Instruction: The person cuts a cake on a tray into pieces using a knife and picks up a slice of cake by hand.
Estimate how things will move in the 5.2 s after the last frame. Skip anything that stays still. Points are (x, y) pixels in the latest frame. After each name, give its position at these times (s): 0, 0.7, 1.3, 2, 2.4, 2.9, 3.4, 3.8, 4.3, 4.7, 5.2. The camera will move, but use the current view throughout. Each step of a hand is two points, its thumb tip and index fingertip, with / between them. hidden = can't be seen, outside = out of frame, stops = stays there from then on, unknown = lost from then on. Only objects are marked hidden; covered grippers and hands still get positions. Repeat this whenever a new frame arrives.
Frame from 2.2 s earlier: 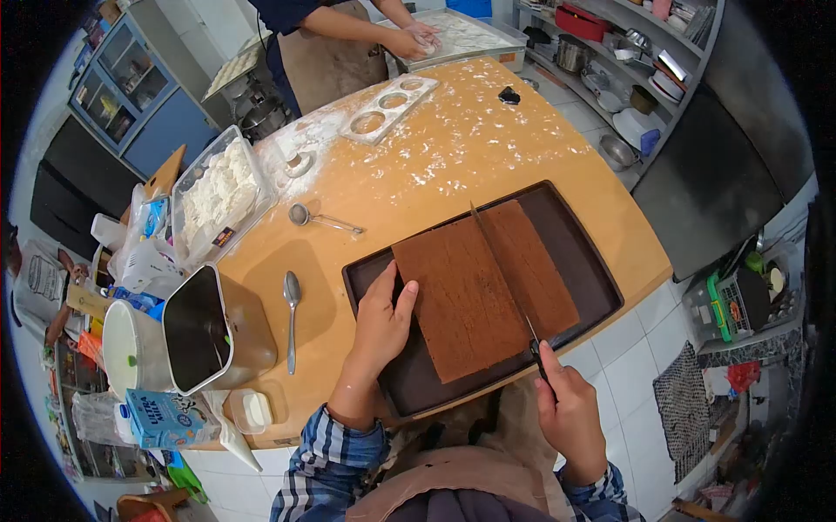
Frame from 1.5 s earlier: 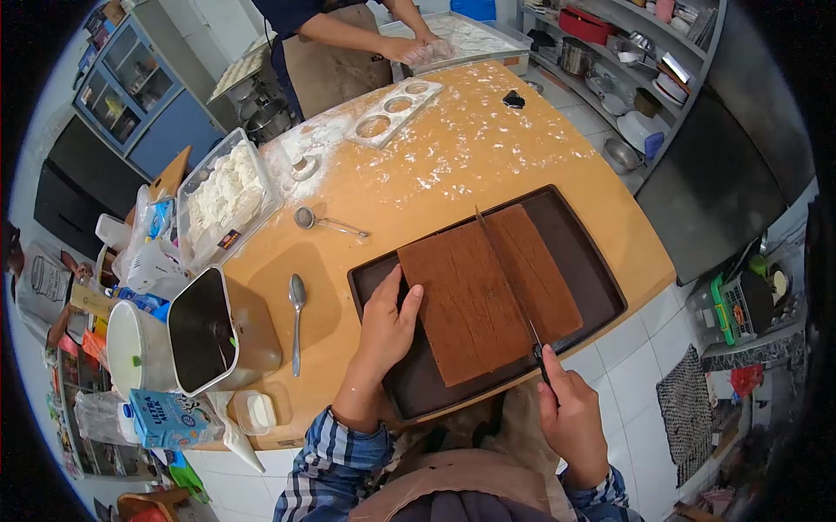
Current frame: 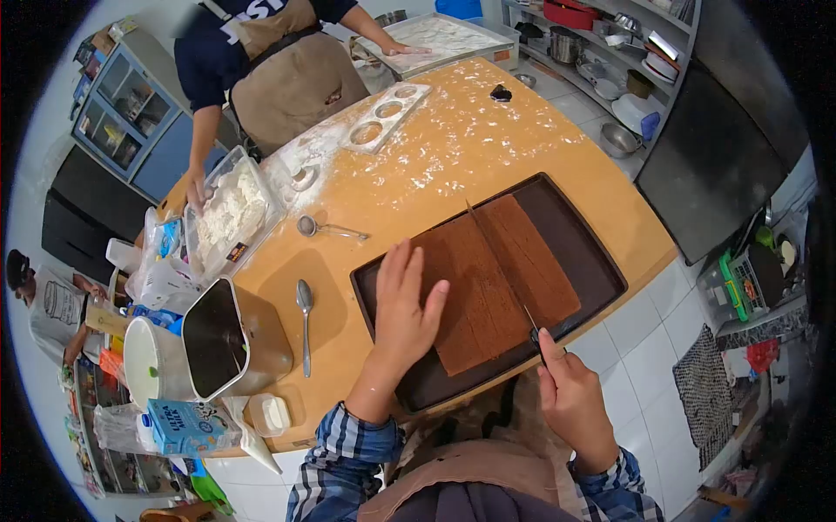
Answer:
left hand: (441, 286)/(416, 251) (483, 301)/(466, 259) stops

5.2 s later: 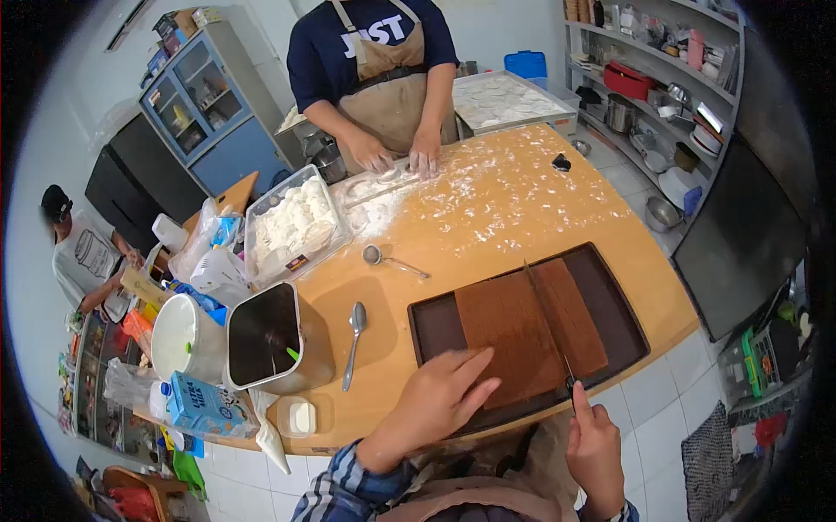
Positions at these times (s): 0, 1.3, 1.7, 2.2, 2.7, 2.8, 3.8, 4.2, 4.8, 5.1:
left hand: (492, 388)/(488, 355) (534, 347)/(526, 304) (534, 347)/(526, 302) unknown

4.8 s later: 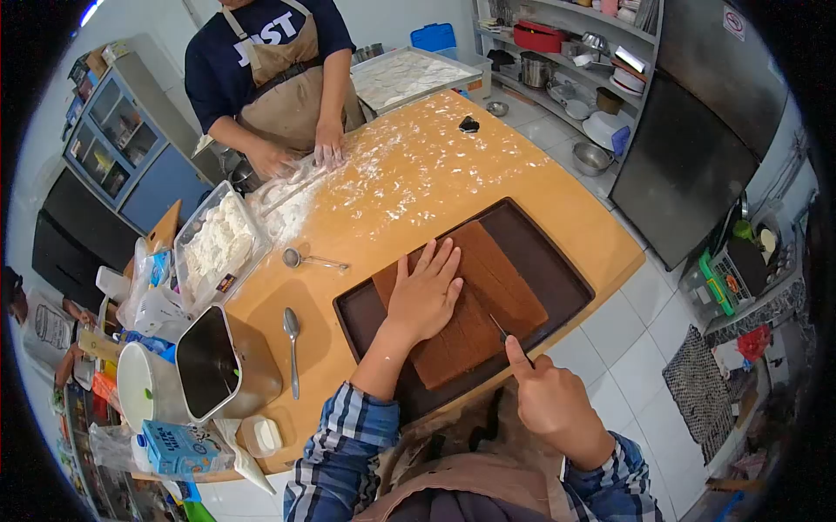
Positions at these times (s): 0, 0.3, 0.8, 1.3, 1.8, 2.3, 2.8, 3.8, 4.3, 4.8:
long serrated knife with black handle: (494, 320) (494, 322) (494, 326) (501, 339) (504, 348) (506, 354) (514, 369) (552, 414) (557, 419) (575, 425)
right hand: (526, 389)/(513, 339) (529, 392)/(516, 341) (529, 397)/(517, 345) (536, 416)/(531, 363) (536, 421)/(526, 376) (533, 418)/(523, 377) (545, 439)/(538, 400) (611, 495)/(594, 454) (616, 497)/(602, 455) (640, 499)/(627, 462)

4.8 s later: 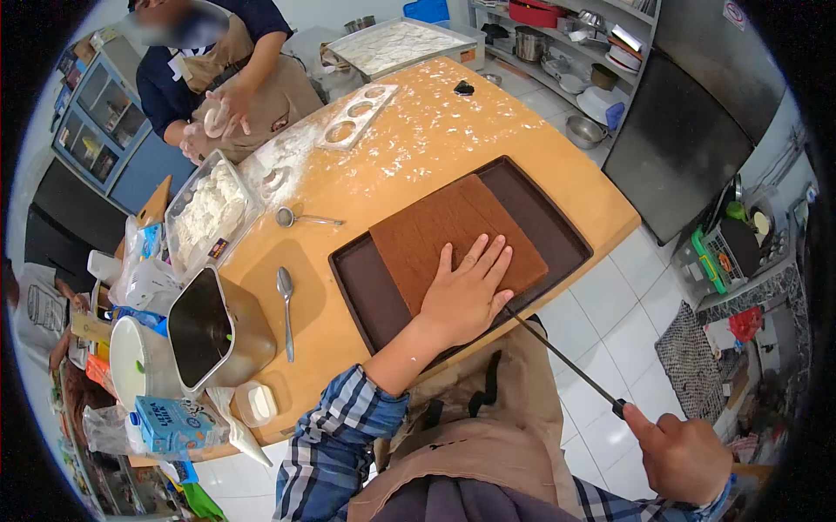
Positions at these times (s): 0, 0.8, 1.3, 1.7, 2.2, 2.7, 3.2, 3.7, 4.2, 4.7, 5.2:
long serrated knife with black handle: (581, 376) (604, 269) (594, 255) (592, 247) (594, 239) (581, 223) (568, 226) (579, 228) (584, 218) (542, 250) (470, 264)
dark baking tray with chocolate cake: (460, 264) (460, 260) (460, 260) (461, 258) (459, 262) (448, 269) (434, 265) (437, 258) (435, 254) (437, 243) (436, 243)
left hand: (508, 293)/(505, 250) (359, 253)/(356, 248) (355, 250)/(352, 242) (354, 252)/(355, 244) (344, 259)/(349, 254) (342, 304)/(341, 305) (356, 337)/(353, 328) (386, 354)/(379, 348) (400, 352)/(390, 344) (405, 338)/(394, 333) (337, 271)/(322, 262)
right hand: (651, 455)/(637, 414) (550, 321)/(549, 318) (534, 310)/(535, 306) (530, 307)/(537, 303) (532, 297)/(543, 296) (526, 292)/(534, 280) (529, 302)/(531, 285) (547, 304)/(547, 287) (561, 291)/(565, 279) (535, 350)/(540, 319) (498, 360)/(505, 312)

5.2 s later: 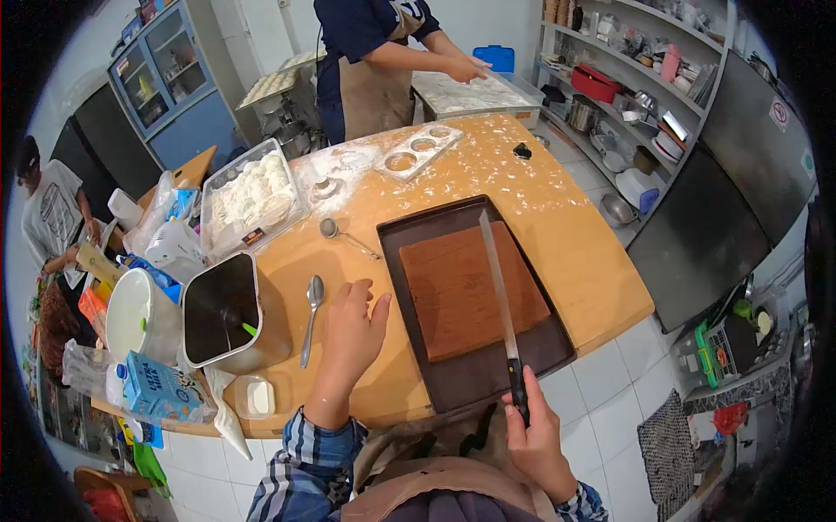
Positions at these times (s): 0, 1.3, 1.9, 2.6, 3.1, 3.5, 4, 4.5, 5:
long serrated knife with black handle: (507, 321) (472, 323) (470, 321) (469, 318) stops
left hand: (384, 298)/(370, 285) (429, 321)/(397, 266) unknown
right hand: (511, 410)/(526, 369) (488, 399)/(494, 364) (490, 397)/(494, 358) (489, 394)/(494, 355) (488, 385)/(492, 345) stops

